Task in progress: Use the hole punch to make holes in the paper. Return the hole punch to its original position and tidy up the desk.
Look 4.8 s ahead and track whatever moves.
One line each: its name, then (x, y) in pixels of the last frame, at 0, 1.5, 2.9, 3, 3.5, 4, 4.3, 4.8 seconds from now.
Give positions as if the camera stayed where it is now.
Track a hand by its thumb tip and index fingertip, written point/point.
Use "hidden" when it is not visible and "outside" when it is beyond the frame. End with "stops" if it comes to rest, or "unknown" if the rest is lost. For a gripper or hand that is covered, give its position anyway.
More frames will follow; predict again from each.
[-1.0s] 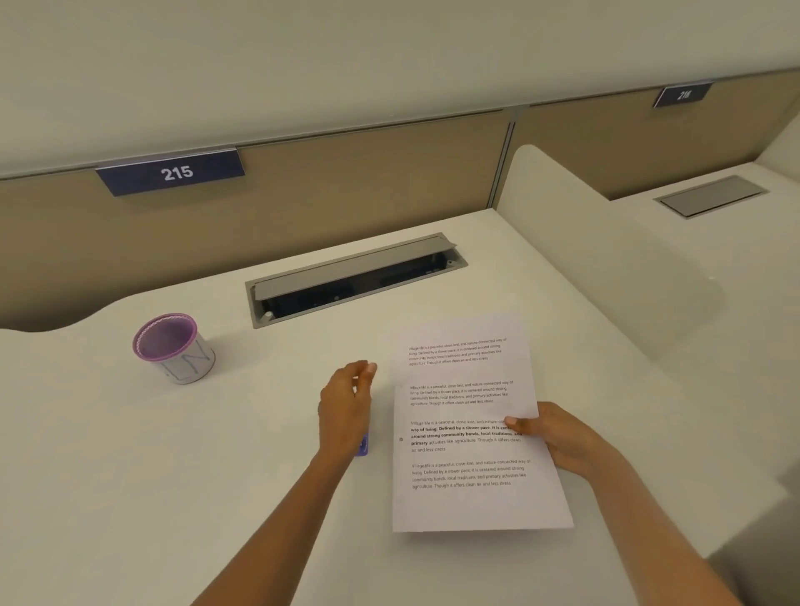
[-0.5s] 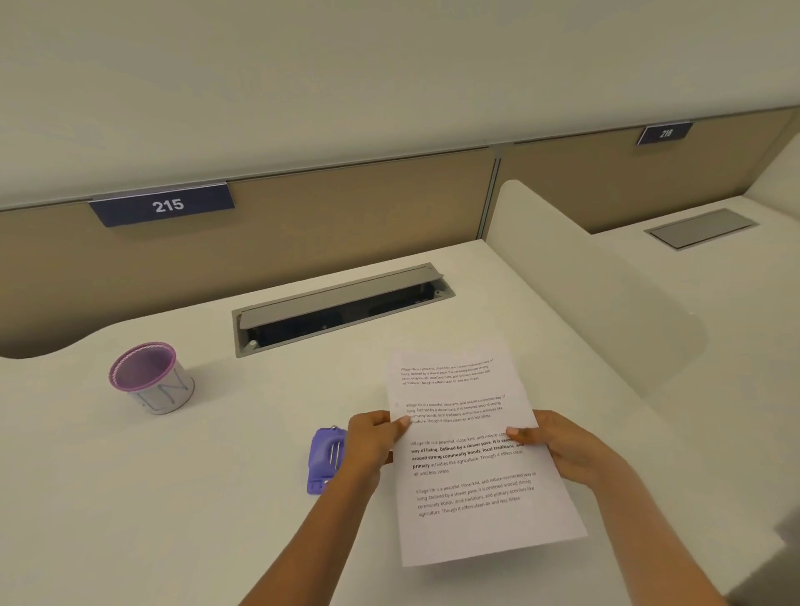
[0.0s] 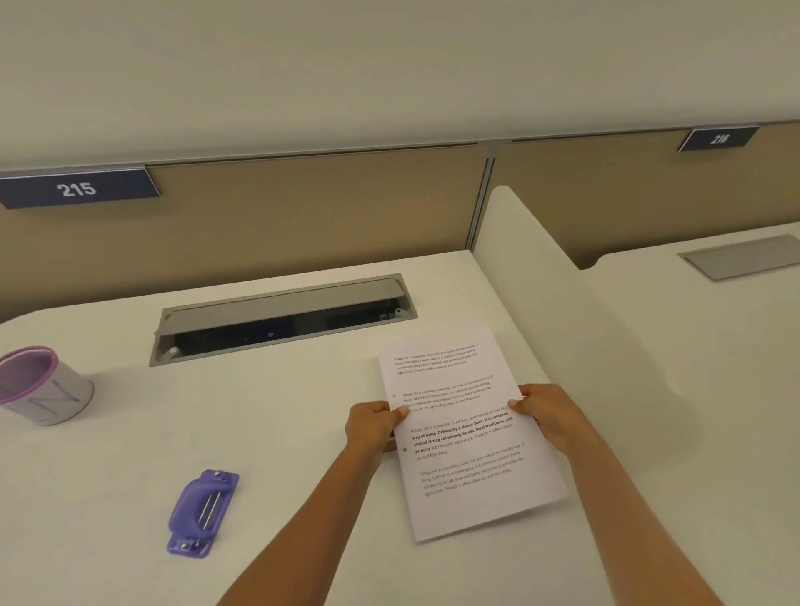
printed sheet of paper: (461, 422) (484, 385) (481, 378) stops
purple hole punch: (202, 512) (202, 512) (219, 503) (216, 508) (206, 463) (239, 406) (256, 383) (264, 356)
left hand: (407, 413)/(402, 417) (366, 397)/(358, 398) (188, 539)/(193, 509) (185, 537)/(188, 505) (180, 490)/(169, 449) (212, 404)/(200, 394) (234, 377)/(221, 371) (243, 351)/(233, 348)
right hand: (513, 411)/(505, 400) (475, 366)/(471, 369) (239, 513)/(238, 473) (239, 513)/(237, 475) (246, 449)/(242, 433) (271, 392)/(280, 385) (286, 364)/(293, 373) (289, 350)/(297, 347)

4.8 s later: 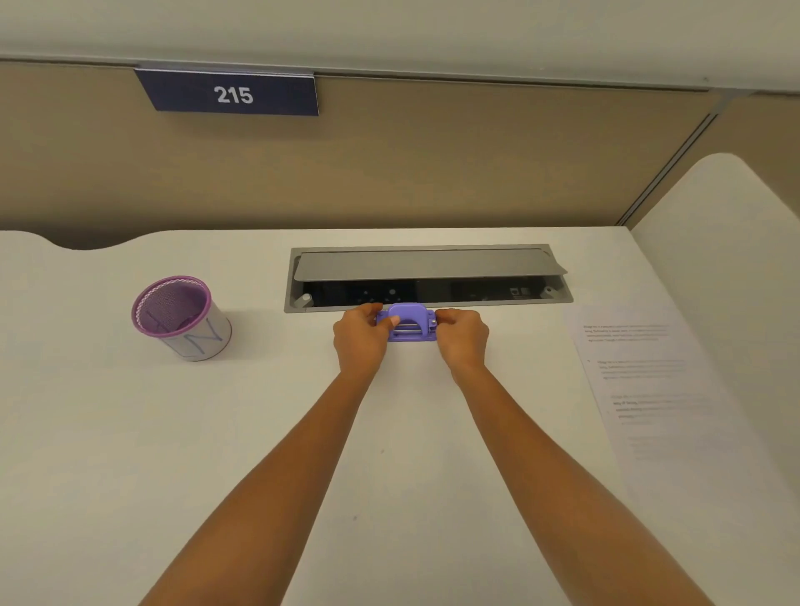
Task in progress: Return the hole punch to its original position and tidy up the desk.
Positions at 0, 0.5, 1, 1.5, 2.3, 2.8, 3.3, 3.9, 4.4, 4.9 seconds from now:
left hand: (393, 314)/(375, 307) (375, 350)/(358, 331) (353, 506)/(349, 481) (351, 519)/(352, 505) (287, 478)/(301, 482) (140, 351)/(151, 344) (142, 300)/(143, 297) (142, 306)/(143, 302) (135, 302)/(155, 290) (142, 304)/(163, 293)
right hand: (439, 320)/(442, 316) (434, 351)/(437, 340) (389, 458)/(383, 441) (390, 451)/(380, 446) (329, 465)/(328, 465) (175, 343)/(181, 335) (177, 309)/(183, 294) (162, 296)/(175, 287) (166, 306)/(175, 290) (171, 295)/(181, 287)

